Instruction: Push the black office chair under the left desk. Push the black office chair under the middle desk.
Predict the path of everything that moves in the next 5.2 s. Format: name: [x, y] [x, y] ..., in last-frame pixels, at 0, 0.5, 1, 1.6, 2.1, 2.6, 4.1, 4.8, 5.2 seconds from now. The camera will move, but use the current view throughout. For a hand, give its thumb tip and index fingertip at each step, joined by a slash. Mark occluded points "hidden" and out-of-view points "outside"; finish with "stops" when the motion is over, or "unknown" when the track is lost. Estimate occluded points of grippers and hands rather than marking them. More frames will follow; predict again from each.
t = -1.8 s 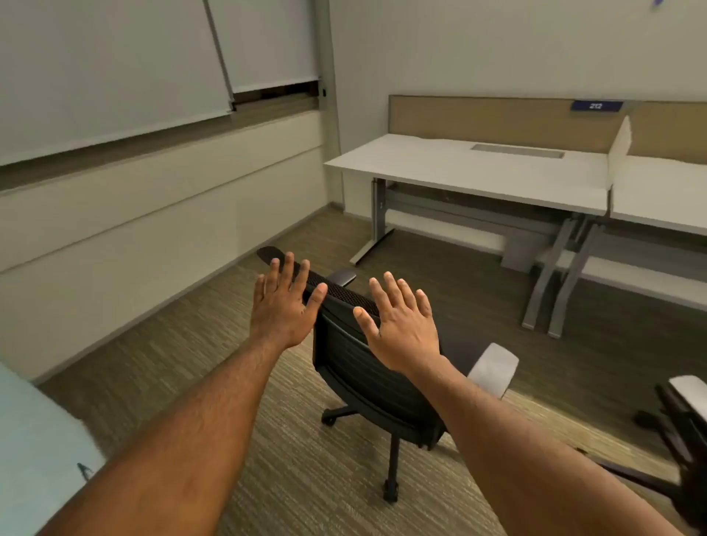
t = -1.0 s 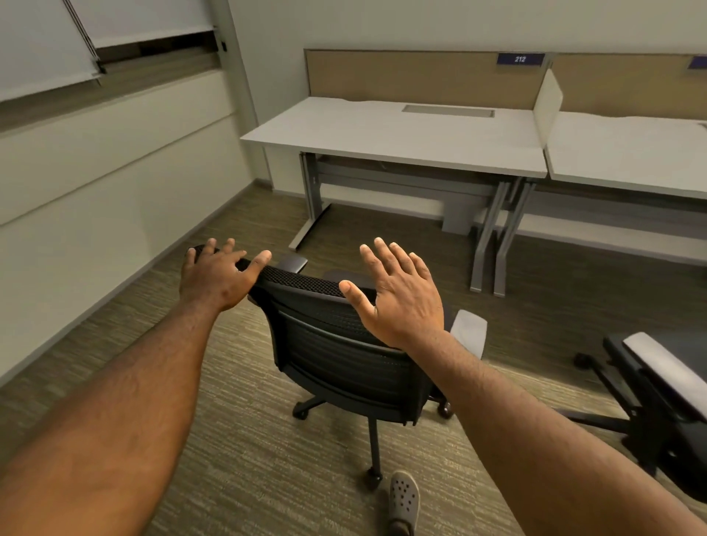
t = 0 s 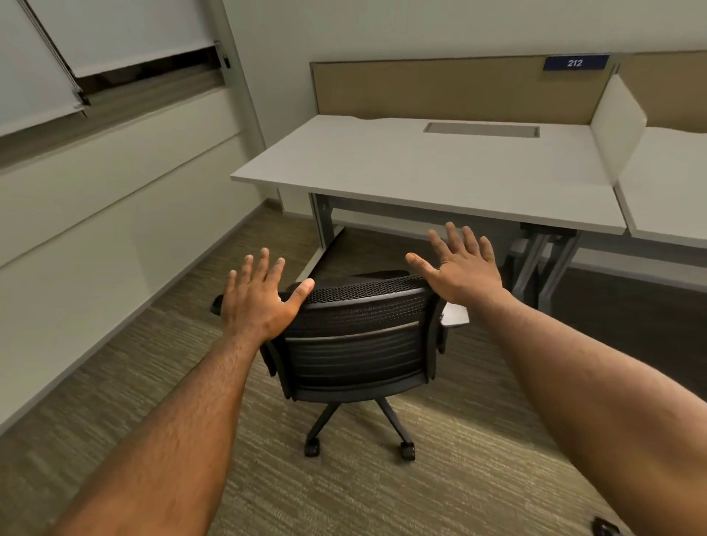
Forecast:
black mesh-back office chair: [356, 345] [342, 311] [337, 280] [398, 277] stops
left hand: [308, 280]/[277, 255] [302, 224]/[278, 216] [320, 194]/[306, 180] [488, 244]/[491, 224] outside outside unknown
right hand: [412, 256]/[431, 228] [391, 204]/[412, 190] [378, 198]/[393, 183] [517, 264]/[547, 254] outside unknown

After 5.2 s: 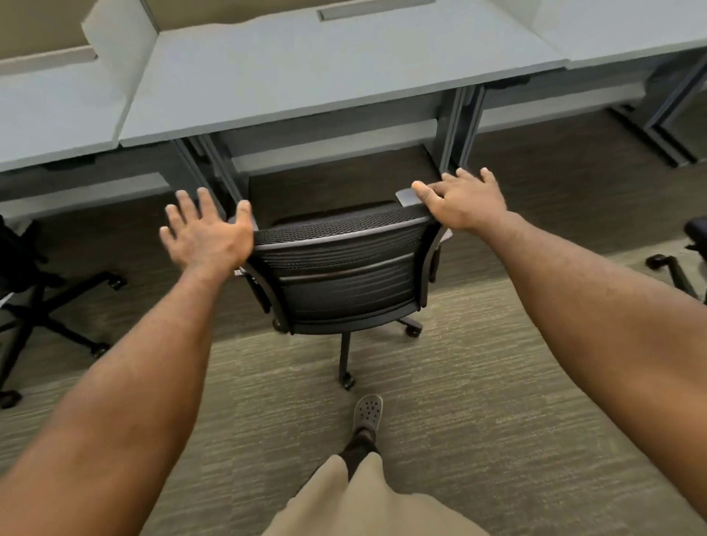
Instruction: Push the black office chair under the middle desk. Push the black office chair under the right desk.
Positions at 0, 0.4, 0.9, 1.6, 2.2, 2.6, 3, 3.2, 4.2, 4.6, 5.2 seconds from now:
black mesh-back office chair: [348, 276] [324, 249] [319, 223] [408, 195] stops
black mesh-back office chair: [696, 243] [696, 243] [696, 243] [696, 243] [696, 243] [696, 243] [696, 243] [696, 243] outside outside outside
left hand: [243, 204]/[199, 193] [194, 128]/[162, 131] [239, 101]/[210, 97] [390, 106]/[364, 91] outside outside outside outside outside outside outside
right hand: [416, 185]/[428, 187] [335, 158]/[351, 157] [313, 119]/[334, 120] [461, 174]/[485, 173] outside outside outside outside outside outside outside

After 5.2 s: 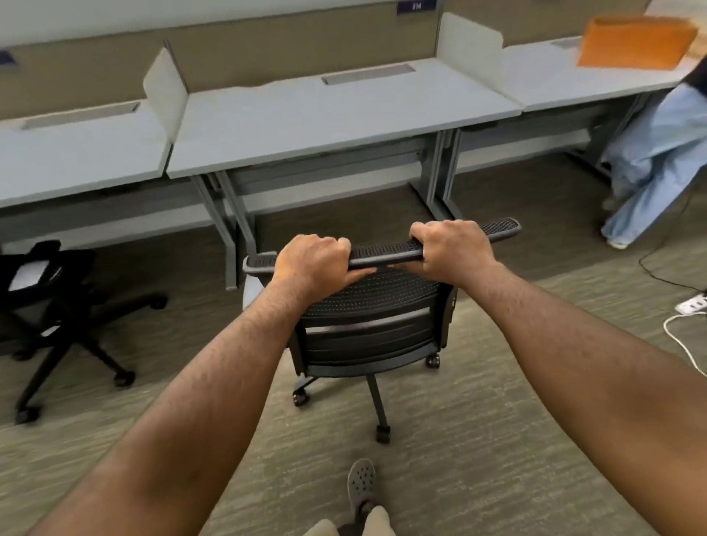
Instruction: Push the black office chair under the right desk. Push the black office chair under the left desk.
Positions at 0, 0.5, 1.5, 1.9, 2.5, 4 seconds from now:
black mesh-back office chair: [370, 320] [368, 262] [389, 170] [384, 172] hidden hidden
left hand: [377, 270]/[336, 264] [366, 197]/[338, 194] [353, 162]/[336, 129] [292, 240]/[264, 226] outside unknown
right hand: [395, 263]/[419, 246] [379, 195]/[397, 181] [371, 158]/[373, 127] [299, 243]/[282, 213] [81, 490]/[12, 461] outside

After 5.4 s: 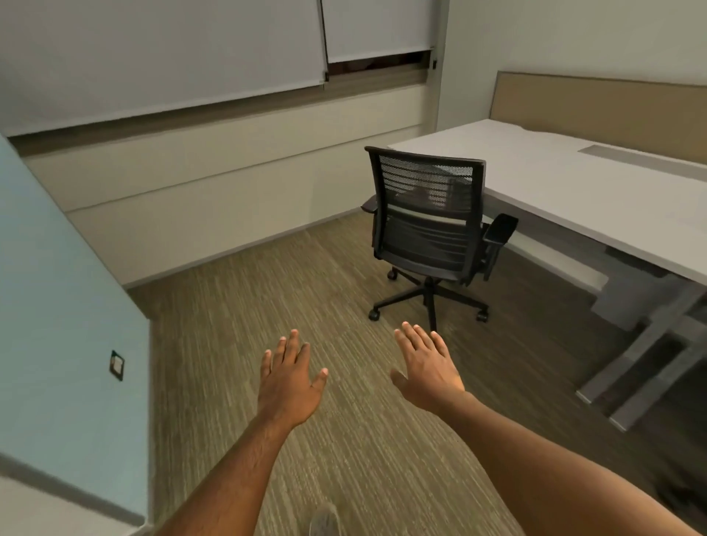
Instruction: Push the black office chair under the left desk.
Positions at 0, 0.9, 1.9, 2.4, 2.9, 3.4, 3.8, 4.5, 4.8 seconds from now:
black mesh-back office chair: [429, 230] [429, 230] [420, 243] [422, 246] [440, 243] [456, 242] [465, 241] [479, 241] [479, 239]
left hand: [322, 364]/[302, 337] [362, 173]/[353, 164] [373, 141]/[374, 142] [382, 131]/[383, 127] [401, 131]/[400, 125] [416, 131]/[417, 126] [424, 131]/[425, 127] [439, 135]/[438, 129] [442, 133]/[438, 128]
right hand: [389, 366]/[399, 323] [425, 167]/[444, 158] [432, 159]/[439, 179] [422, 152]/[432, 178] [435, 148]/[463, 160] [455, 147]/[482, 157] [471, 147]/[497, 154] [499, 145]/[526, 150] [502, 143]/[529, 148]

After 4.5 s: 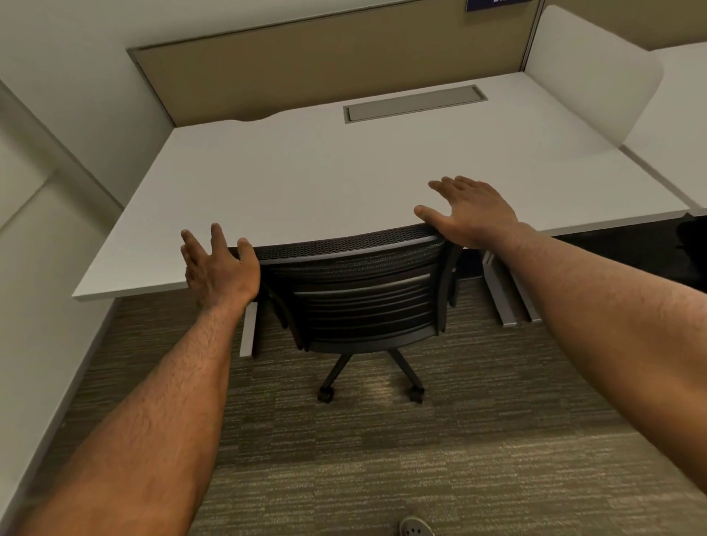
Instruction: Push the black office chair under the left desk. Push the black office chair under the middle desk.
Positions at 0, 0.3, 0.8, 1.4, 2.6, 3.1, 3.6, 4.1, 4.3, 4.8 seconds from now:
black mesh-back office chair: [365, 298] [366, 300] [358, 285] [358, 285] [358, 285] [358, 285] [358, 285] [358, 285] [358, 285] hidden
left hand: [240, 241]/[212, 227] [242, 235]/[210, 224] [316, 361]/[281, 318] outside/[649, 511] unknown
right hand: [418, 207]/[433, 182] [424, 201]/[440, 178] [511, 375]/[531, 322] outside unknown

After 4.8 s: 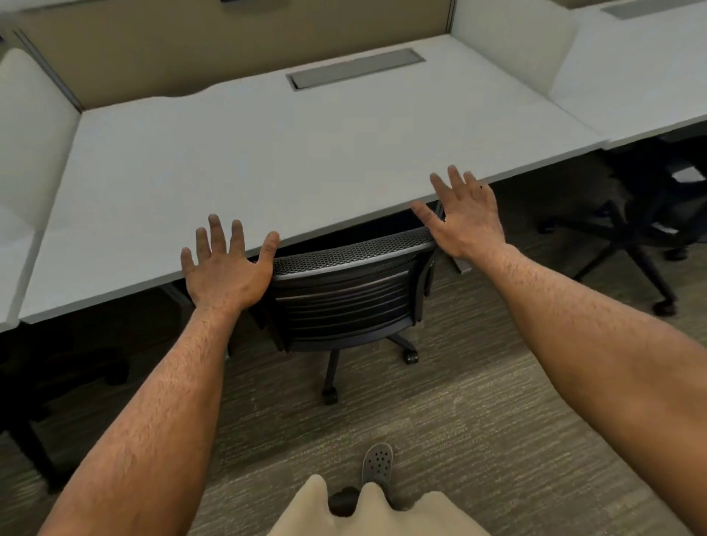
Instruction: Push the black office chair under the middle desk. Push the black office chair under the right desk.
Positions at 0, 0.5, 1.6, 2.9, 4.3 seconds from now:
black mesh-back office chair: [345, 298] [349, 277] [280, 267] stops
black mesh-back office chair: [668, 188] [668, 188] [668, 188] [668, 188] outside
left hand: [276, 236]/[234, 219] [289, 203]/[249, 195] [697, 236]/[649, 201] outside outside
right hand: [416, 203]/[436, 171] [417, 166]/[445, 140] outside outside outside

